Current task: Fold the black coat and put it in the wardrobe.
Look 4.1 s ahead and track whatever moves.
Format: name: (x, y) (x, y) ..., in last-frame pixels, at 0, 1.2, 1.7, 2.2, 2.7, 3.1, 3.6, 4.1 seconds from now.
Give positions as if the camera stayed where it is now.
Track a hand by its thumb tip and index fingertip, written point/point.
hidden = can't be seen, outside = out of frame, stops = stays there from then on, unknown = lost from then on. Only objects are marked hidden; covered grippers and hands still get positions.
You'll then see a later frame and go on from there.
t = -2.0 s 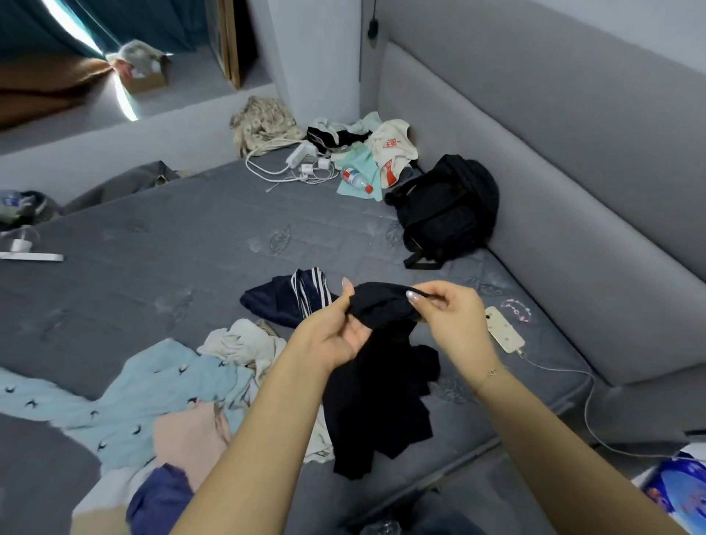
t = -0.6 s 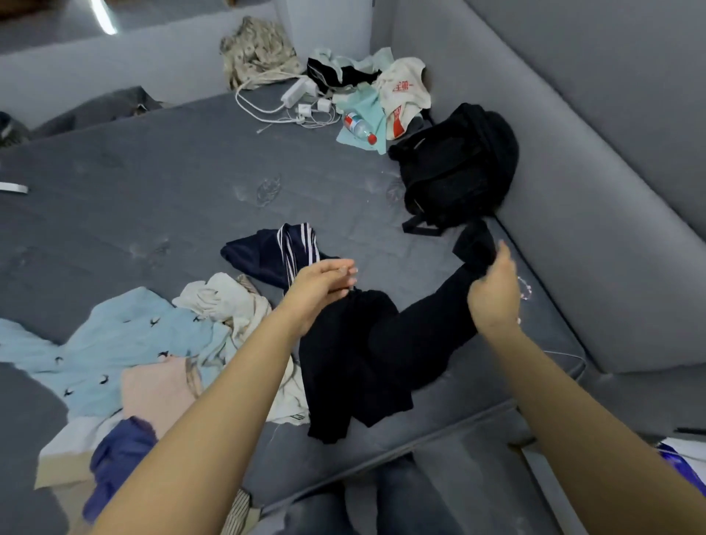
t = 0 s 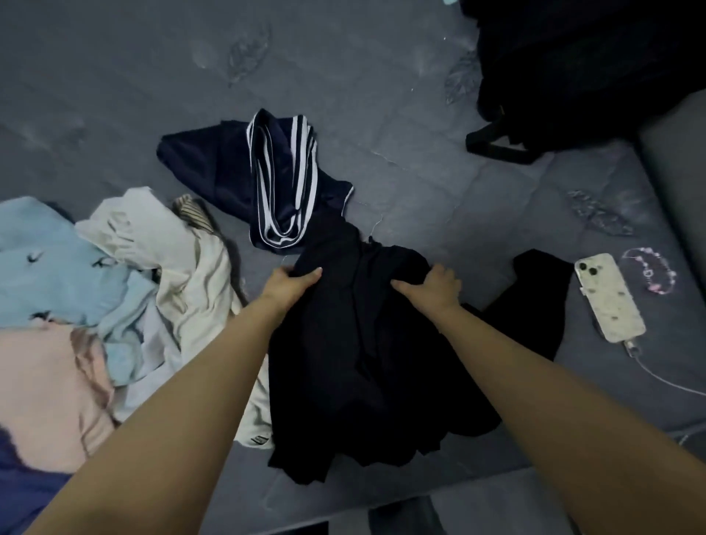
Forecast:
black hooded coat: (359, 353) hidden hidden hidden (276, 322) (276, 317) (298, 304) (295, 320)

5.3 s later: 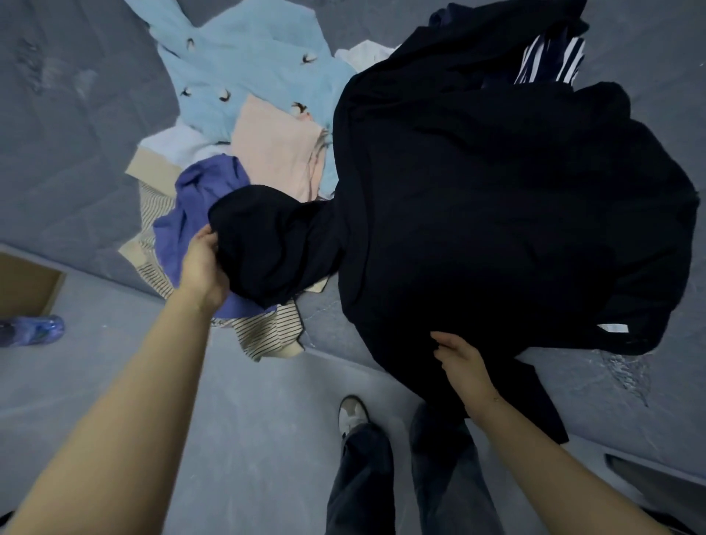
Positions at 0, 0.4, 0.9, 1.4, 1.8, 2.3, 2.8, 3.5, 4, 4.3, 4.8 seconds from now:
black hooded coat: (485, 215) (483, 220) (480, 217) (480, 230) (491, 234) (480, 247) (504, 213) (481, 217) (489, 214) (492, 211) (497, 207)
left hand: (222, 230)/(234, 220) (292, 273)/(280, 245) (398, 314)/(372, 328) (348, 332)/(348, 332) (344, 330)/(355, 328) (386, 372)/(376, 374) (401, 259)/(407, 263) (381, 287)/(368, 259) (399, 251)/(395, 257) (428, 237)/(433, 258) (444, 252)/(437, 246)
right hand: (436, 350)/(428, 333) (480, 378)/(468, 361) (571, 330)/(549, 334) (638, 364)/(621, 361) (678, 374)/(664, 371) (607, 400)/(594, 398) (663, 289)/(630, 296) (468, 355)/(463, 360) (576, 212)/(577, 216) (557, 271)/(545, 280) (597, 281)/(574, 295)

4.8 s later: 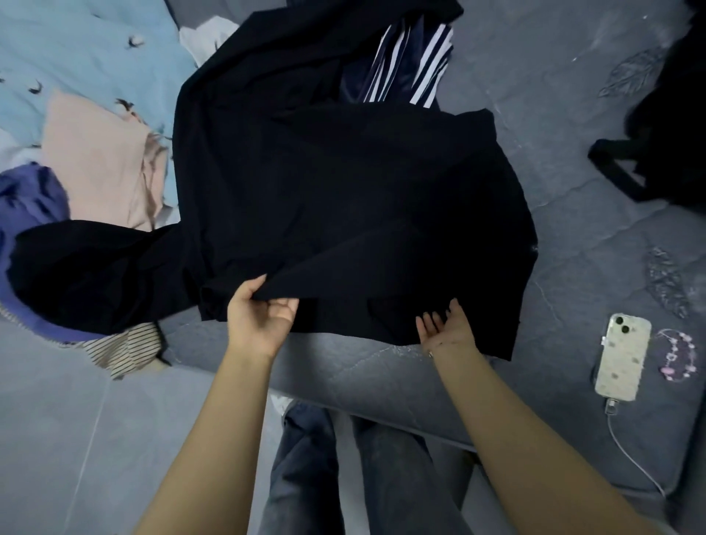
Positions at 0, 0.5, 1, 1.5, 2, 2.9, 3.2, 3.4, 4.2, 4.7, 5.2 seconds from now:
black hooded coat: (347, 221) (352, 222) (354, 225) (358, 221) (360, 222) (347, 260) (343, 258) (339, 261) (324, 263) (329, 261) (294, 246)
left hand: (274, 277)/(282, 264) (273, 298)/(281, 290) (244, 278)/(244, 272) (341, 303)/(344, 298) (332, 123)/(326, 84) (302, 250)/(326, 234) (285, 236)/(306, 185) (284, 221)/(272, 162) (257, 198)/(244, 192) (271, 203)/(269, 177) (232, 201)/(203, 217)
right hand: (447, 293)/(435, 303) (475, 337)/(483, 321) (481, 313)/(475, 306) (442, 326)/(434, 322) (447, 133)/(457, 92) (474, 285)/(473, 268) (458, 283)/(455, 241) (465, 273)/(456, 251) (401, 246)/(414, 215) (448, 221)/(446, 218) (357, 118)/(348, 132)

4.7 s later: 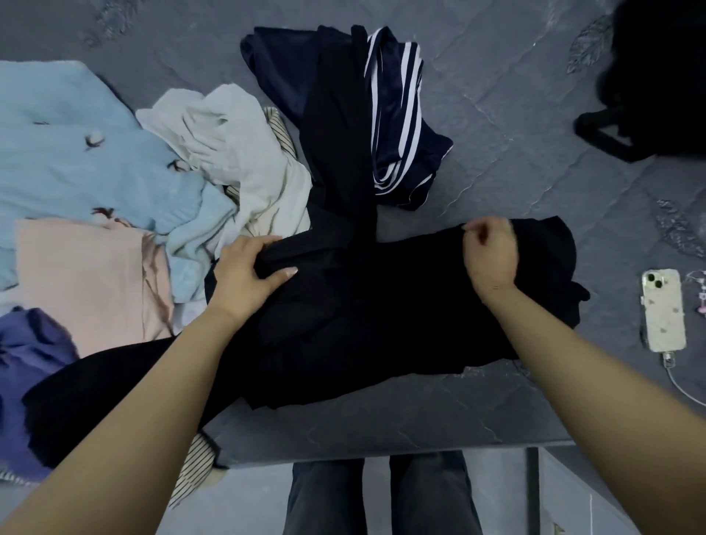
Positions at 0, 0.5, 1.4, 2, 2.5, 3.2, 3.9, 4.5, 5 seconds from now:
black hooded coat: (370, 309) (345, 314) (371, 324) (381, 312) (389, 316) (390, 310) (375, 322) (373, 334) (393, 325)
left hand: (293, 269)/(281, 242) (263, 287)/(241, 317) (307, 348)/(305, 341) (337, 330)/(321, 346) (329, 345)/(329, 356) (415, 313)/(397, 276) (269, 348)/(242, 337) (148, 381)/(133, 413) (208, 334)/(192, 325)
right hand: (473, 234)/(469, 230) (371, 164)/(356, 177) (528, 252)/(497, 237) (501, 286)/(518, 309) (523, 324)/(531, 328) (554, 273)/(552, 280) (414, 319)/(400, 280) (331, 360)/(322, 321) (338, 401)/(321, 353)

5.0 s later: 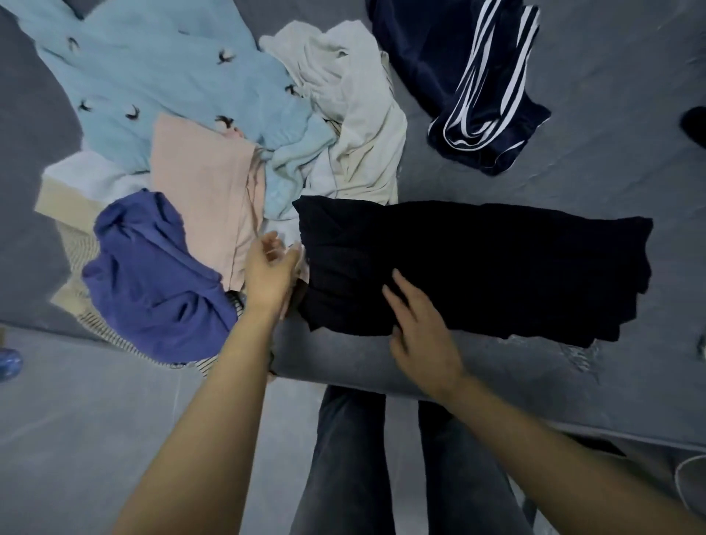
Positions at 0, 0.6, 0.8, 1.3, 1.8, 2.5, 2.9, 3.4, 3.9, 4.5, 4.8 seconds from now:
black hooded coat: (463, 270) (466, 266) (520, 269) (577, 289) (563, 267) (571, 277) (562, 274) (558, 273) (555, 287) (563, 285) (564, 293)
left hand: (296, 245)/(281, 236) (329, 215)/(317, 190) (411, 181)/(424, 181) (666, 222)/(663, 198) (522, 240)/(506, 238) (521, 238)/(520, 243) (545, 192)/(544, 204) (483, 268)/(493, 280) (472, 347)/(470, 354) (559, 270)/(538, 264) (552, 287)/(519, 267)
right hand: (397, 328)/(391, 283) (343, 299)/(335, 273) (445, 295)/(459, 271) (642, 329)/(626, 313) (605, 300)/(608, 299) (636, 277)/(621, 271) (652, 241)/(634, 245) (629, 318)/(618, 317) (601, 371)/(592, 377) (601, 281)/(587, 266) (604, 285)/(592, 251)

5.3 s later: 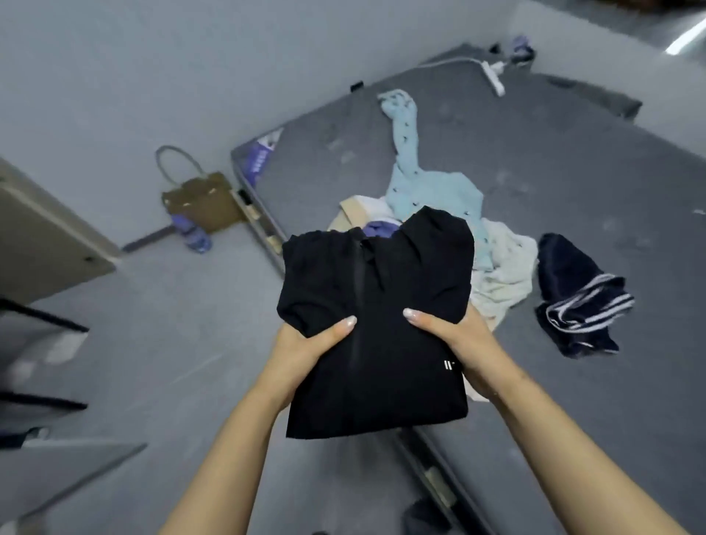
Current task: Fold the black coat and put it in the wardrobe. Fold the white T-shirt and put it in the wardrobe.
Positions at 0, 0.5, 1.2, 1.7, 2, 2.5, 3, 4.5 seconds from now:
black hooded coat: (377, 325) outside hidden hidden hidden hidden hidden hidden
left hand: (354, 320)/(334, 293) outside unknown
right hand: (405, 316)/(416, 282) outside unknown

